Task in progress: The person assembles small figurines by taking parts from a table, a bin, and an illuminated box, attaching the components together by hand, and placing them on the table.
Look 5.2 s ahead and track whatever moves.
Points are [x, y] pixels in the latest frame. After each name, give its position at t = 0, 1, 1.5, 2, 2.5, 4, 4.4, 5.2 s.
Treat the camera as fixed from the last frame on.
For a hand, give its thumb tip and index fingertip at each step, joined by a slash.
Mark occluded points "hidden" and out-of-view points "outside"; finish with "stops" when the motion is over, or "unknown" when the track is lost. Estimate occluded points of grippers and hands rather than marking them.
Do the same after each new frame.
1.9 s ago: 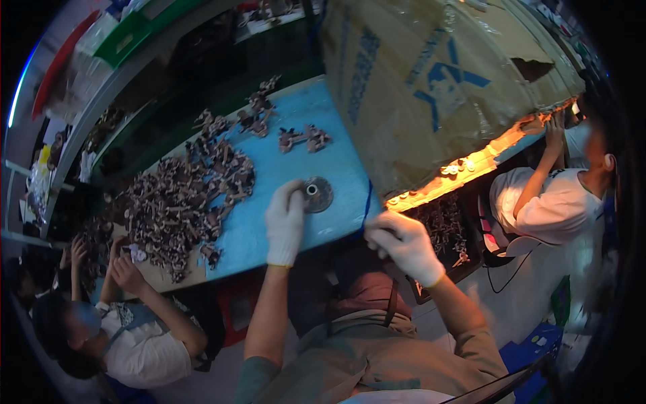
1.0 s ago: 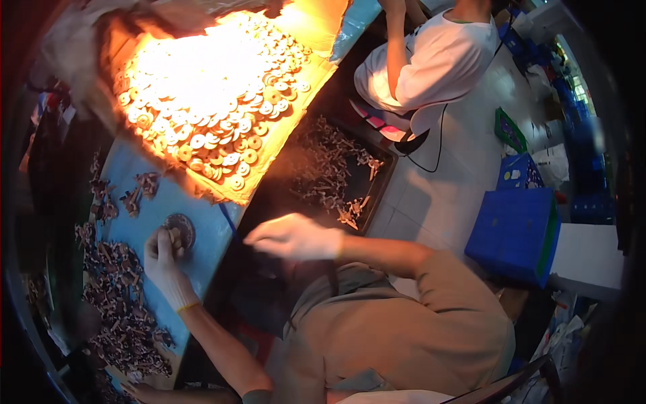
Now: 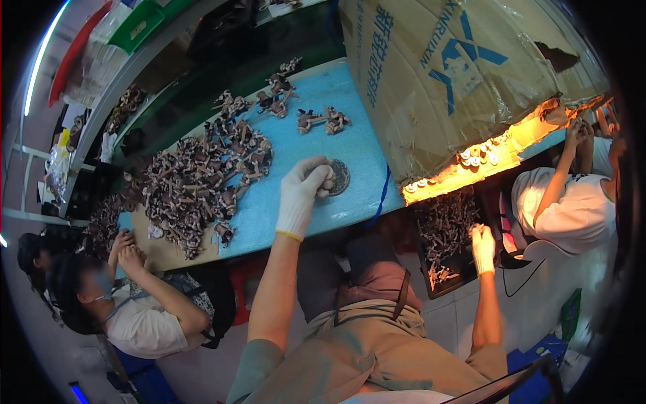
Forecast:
brown and beige figurine: [474, 231] [346, 156] [327, 146] [316, 145] [256, 148] hidden hidden hidden
left hand: [324, 166]/[324, 161] [331, 185]/[315, 163] [321, 157]/[320, 142] [299, 165]/[312, 158] [254, 158]/[245, 148] [325, 178]/[323, 162] [315, 183]/[311, 163] [322, 174]/[311, 162]
right hand: [473, 227]/[475, 228] [335, 163]/[352, 145] [338, 171]/[345, 160] [315, 176]/[315, 162] [441, 163]/[442, 162] [329, 166]/[336, 158] [316, 175]/[320, 172] [462, 232]/[470, 226]

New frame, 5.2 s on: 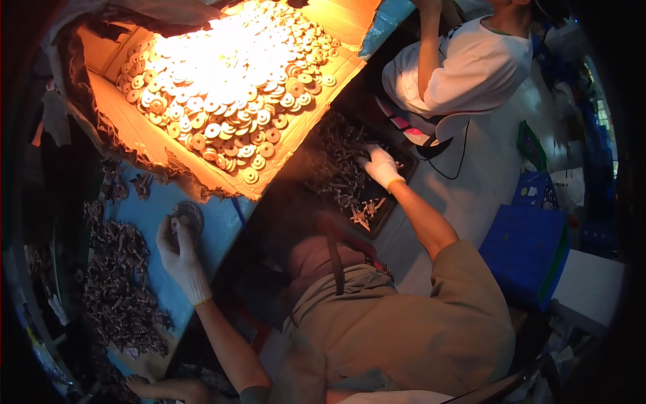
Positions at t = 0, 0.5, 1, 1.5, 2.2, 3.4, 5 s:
brown and beige figurine: [362, 155] [347, 208] [220, 265] [193, 215] [182, 214] hidden hidden
left hand: [178, 224]/[168, 217] [190, 226]/[167, 215] [211, 259]/[219, 246] [178, 242]/[176, 226] [190, 223]/[177, 205] [166, 246]/[160, 239] [187, 242]/[183, 232]
right hand: [361, 157]/[365, 146] [356, 190]/[337, 192] [211, 276]/[196, 252] [188, 230]/[192, 204] [187, 217]/[182, 203] [237, 82]/[249, 77] [180, 206]/[186, 202]

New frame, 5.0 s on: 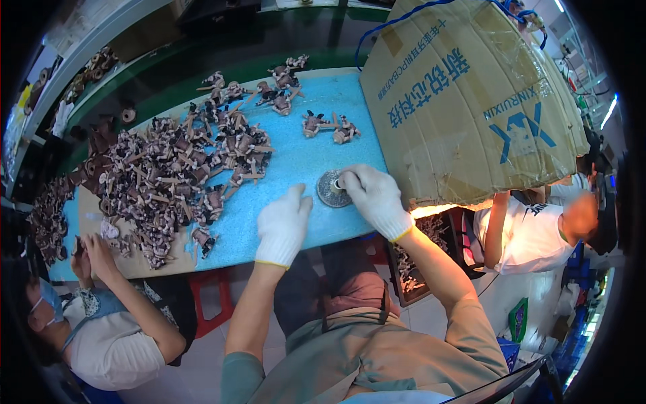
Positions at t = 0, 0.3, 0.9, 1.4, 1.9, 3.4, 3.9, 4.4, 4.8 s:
brown and beige figurine: hidden hidden hidden [413, 272] [411, 243] [336, 182] [348, 160] [238, 165] hidden
left hand: [307, 202]/[302, 190] [330, 195]/[323, 176] [336, 179]/[325, 165] [349, 190]/[339, 172] [346, 228]/[333, 205] [339, 190]/[333, 175] [310, 165]/[315, 157] [240, 160]/[231, 155] [284, 200]/[276, 188]
right hand: [353, 176]/[350, 176] [339, 179]/[338, 177] [427, 270]/[431, 267] [417, 260]/[416, 265] [421, 248]/[417, 227] [338, 183]/[346, 170] [340, 172]/[346, 155] [326, 200]/[333, 160] [414, 270]/[420, 266]

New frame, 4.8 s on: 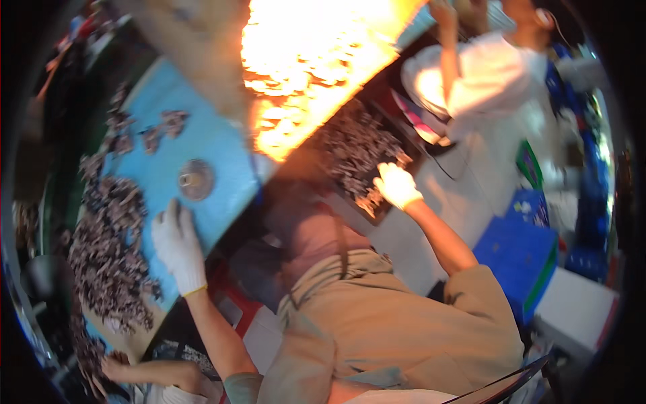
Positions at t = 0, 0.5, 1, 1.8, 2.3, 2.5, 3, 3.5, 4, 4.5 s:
small beige ring disc: [201, 193] [203, 183] [205, 171] [203, 170] hidden hidden hidden hidden hidden hidden
brown and beige figurine: hidden hidden [383, 172] [236, 209] [206, 163] [207, 165] [201, 171] [193, 190] hidden hidden
left hand: [183, 211]/[174, 205] [187, 212]/[182, 207] [194, 170]/[197, 167] [217, 211]/[230, 195] [221, 170]/[211, 160] [220, 170]/[214, 161] [208, 174]/[200, 157] [190, 197]/[192, 186] [147, 223]/[141, 217] [158, 216]/[154, 212]
right hand: [375, 183]/[382, 174] [351, 187]/[364, 175] [384, 173]/[383, 170] [229, 222]/[220, 198] [191, 164]/[201, 139] [196, 167]/[203, 143] [197, 163]/[205, 148] [174, 186]/[188, 169] [301, 173]/[298, 166] [336, 138]/[334, 137]

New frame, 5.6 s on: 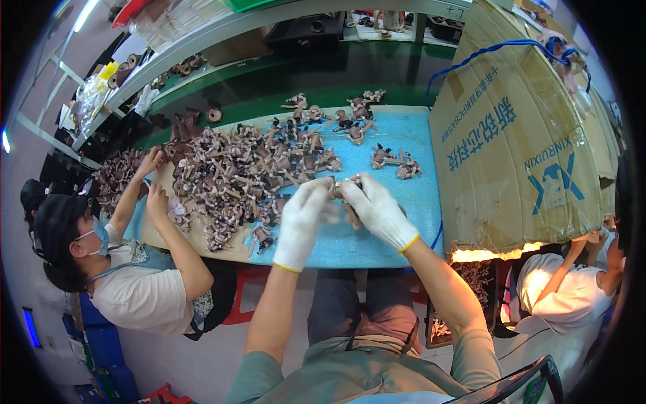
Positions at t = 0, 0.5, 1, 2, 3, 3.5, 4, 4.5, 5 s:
brown and beige figurine: [346, 199] [361, 226] [295, 184] hidden hidden hidden hidden hidden hidden
brown and beige figurine: hidden hidden hidden hidden hidden hidden [447, 305] [406, 205] [399, 205]
left hand: [322, 187]/[330, 184] [350, 221]/[346, 199] [290, 176]/[287, 164] [345, 212]/[343, 202] [383, 203]/[382, 199] [376, 194]/[374, 190] [393, 220]/[388, 202] [401, 222]/[399, 206] [400, 217]/[401, 201]
right hand: [343, 180]/[349, 188] [367, 195]/[355, 214] [334, 209]/[351, 189] [508, 210]/[509, 210] [410, 296]/[407, 285] [432, 327]/[442, 321] [445, 305]/[451, 295] [400, 209]/[413, 198] [398, 209]/[411, 203]

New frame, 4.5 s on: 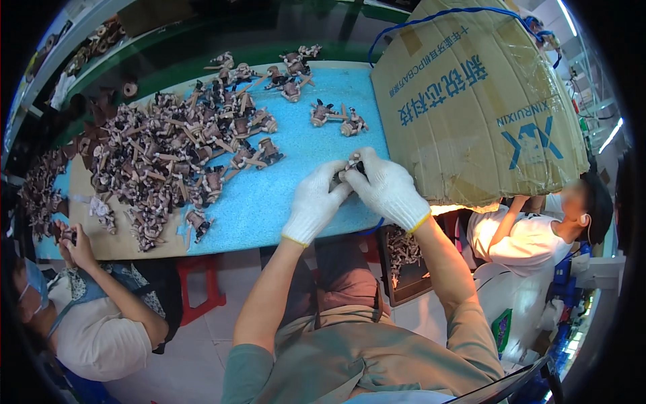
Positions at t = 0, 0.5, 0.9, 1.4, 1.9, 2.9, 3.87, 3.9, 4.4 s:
brown and beige figurine: [353, 166] [344, 165] [231, 160] hidden hidden hidden hidden hidden hidden
brown and beige figurine: hidden hidden hidden hidden hidden hidden [397, 282] [401, 282] [378, 235]
left hand: [349, 184]/[344, 167] [347, 179]/[344, 161] [225, 148]/[230, 145] [269, 176]/[266, 167] [265, 177]/[262, 167] [330, 163]/[328, 160] [339, 170]/[337, 172] [344, 170]/[342, 173] [338, 167]/[342, 168]
right hand: [349, 170]/[361, 157] [346, 170]/[357, 163] [332, 235]/[342, 198] [437, 148]/[439, 148] [428, 137]/[432, 143] [406, 255]/[412, 252] [405, 271]/[398, 279] [413, 270]/[403, 276] [384, 231]/[377, 219]

